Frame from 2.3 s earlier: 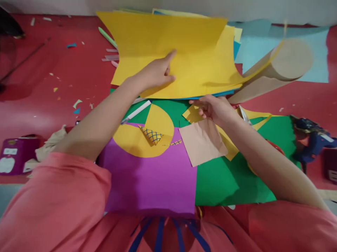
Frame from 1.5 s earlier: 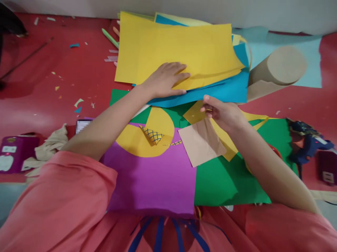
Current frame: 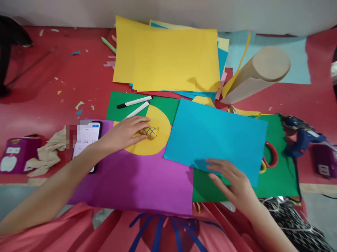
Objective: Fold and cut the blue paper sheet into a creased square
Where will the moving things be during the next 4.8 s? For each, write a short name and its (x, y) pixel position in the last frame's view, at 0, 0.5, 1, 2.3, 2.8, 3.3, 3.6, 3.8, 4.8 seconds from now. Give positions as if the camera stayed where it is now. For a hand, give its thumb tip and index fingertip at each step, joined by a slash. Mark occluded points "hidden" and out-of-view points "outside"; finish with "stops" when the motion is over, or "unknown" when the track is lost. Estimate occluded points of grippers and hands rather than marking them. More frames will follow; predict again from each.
blue paper sheet: (216, 140) (214, 137) (195, 142) (190, 166) (189, 164) (190, 163) (190, 161) (184, 157) (192, 150)
yellow crosshatched paper cone: (148, 132) (131, 105) stops
yellow cut scrap and beige paper square: (203, 102) (203, 102) (203, 102) (192, 88) (186, 85) stops
brown paper roll: (259, 74) (259, 74) (259, 74) (259, 74) (259, 74) (270, 67) (265, 68) stops
scissors with yellow and red handles: (269, 152) (269, 152) (269, 152) (269, 152) (269, 152) (269, 152) (245, 136) (249, 136) (253, 138)
left hand: (148, 135)/(151, 129) (132, 109)/(129, 98) (155, 156)/(166, 157) (144, 171)/(155, 171) (145, 171)/(156, 171) (146, 171)/(156, 170) (145, 166)/(157, 168) (142, 160)/(155, 159) (166, 157)/(175, 143)
right hand: (208, 177)/(202, 169) (191, 170)/(188, 152) (192, 185)/(185, 177) (200, 67)/(200, 60) unknown

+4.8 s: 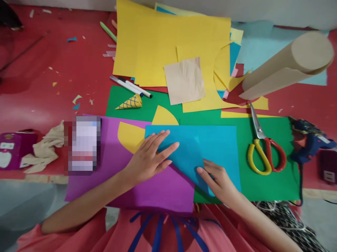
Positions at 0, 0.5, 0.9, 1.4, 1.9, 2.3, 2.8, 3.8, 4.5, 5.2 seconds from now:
blue paper sheet: (197, 154) (198, 151) (200, 151) (199, 150) (200, 150) stops
left hand: (169, 158)/(179, 145) (164, 158)/(173, 148) (169, 156)/(175, 141) (172, 159)/(178, 144) (175, 159)/(180, 143) (177, 157)/(183, 141) (179, 156)/(184, 139) (158, 157)/(160, 139) stops
right hand: (197, 169)/(204, 182) (195, 175)/(188, 157) (198, 166)/(187, 160) (199, 164)/(192, 155) (202, 147)/(197, 136) (210, 142)/(202, 131) (206, 141)/(199, 131) stops

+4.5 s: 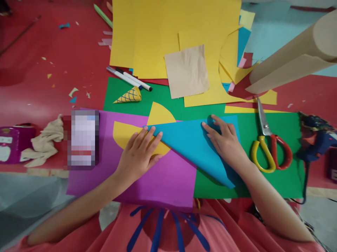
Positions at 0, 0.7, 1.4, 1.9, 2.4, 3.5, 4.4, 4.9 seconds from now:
left hand: (159, 153)/(161, 133) (160, 152)/(161, 133) (161, 153)/(159, 133) (160, 153)/(160, 133) (154, 150)/(155, 131) (165, 157)/(170, 144) (154, 153)/(156, 134) (149, 148)/(151, 132)
right hand: (209, 135)/(203, 124) (209, 135)/(202, 124) (209, 135)/(202, 124) (209, 135)/(203, 124) (208, 136)/(203, 124) (208, 135)/(203, 124) (190, 165)/(182, 159) (189, 165)/(182, 159)

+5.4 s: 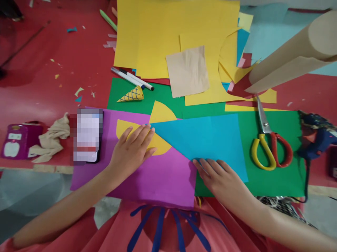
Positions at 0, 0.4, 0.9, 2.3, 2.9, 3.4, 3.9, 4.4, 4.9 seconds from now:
blue paper sheet: (206, 142) (205, 139) (198, 131) (199, 135) (228, 128) (214, 116) (188, 125) (180, 132) (179, 123)
left hand: (153, 146)/(154, 130) (151, 145)/(152, 127) (160, 151)/(164, 135) (143, 140)/(144, 130) (158, 153)/(164, 144) (164, 151)/(163, 128) (163, 154)/(176, 147) (159, 159)/(165, 156) (164, 136)/(161, 138)
right hand: (208, 173)/(195, 161) (217, 176)/(201, 165) (206, 163)/(195, 154) (240, 132)/(232, 127) (262, 121)/(262, 127) (217, 155)/(205, 147) (187, 164)/(177, 153) (215, 162)/(209, 146) (199, 162)/(186, 153)

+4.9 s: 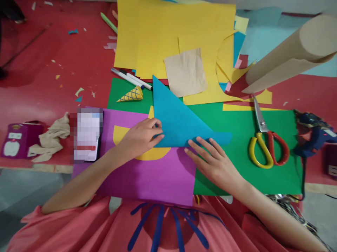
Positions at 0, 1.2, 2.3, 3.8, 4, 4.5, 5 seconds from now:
left hand: (163, 135)/(160, 137) (163, 119)/(164, 112) (175, 142)/(182, 124) (167, 145)/(178, 136) (156, 145)/(166, 139) (153, 146)/(163, 139) (175, 151)/(182, 138)
right hand: (198, 160)/(185, 151) (186, 154)/(180, 137) (188, 155)/(186, 136) (188, 155)/(183, 138) stops

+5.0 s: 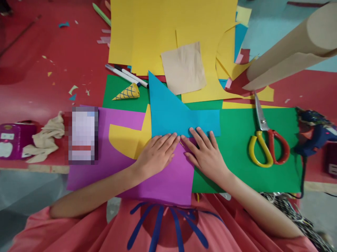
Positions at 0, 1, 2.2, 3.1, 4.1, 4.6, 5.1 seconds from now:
blue paper sheet: (175, 115) (175, 115) (176, 116) (176, 116) (185, 125) (192, 122) (208, 96)
left hand: (173, 151)/(180, 137) (172, 150)/(181, 138) (174, 152)/(177, 138) (152, 154)/(155, 139) (171, 142)/(175, 140) (180, 120)/(182, 113) (195, 128)/(182, 93)
right hand: (186, 153)/(182, 137) (199, 154)/(201, 138) (180, 153)/(177, 139) (221, 147)/(223, 132) (206, 152)/(206, 147) (205, 132)/(207, 145) (202, 113)/(201, 127)

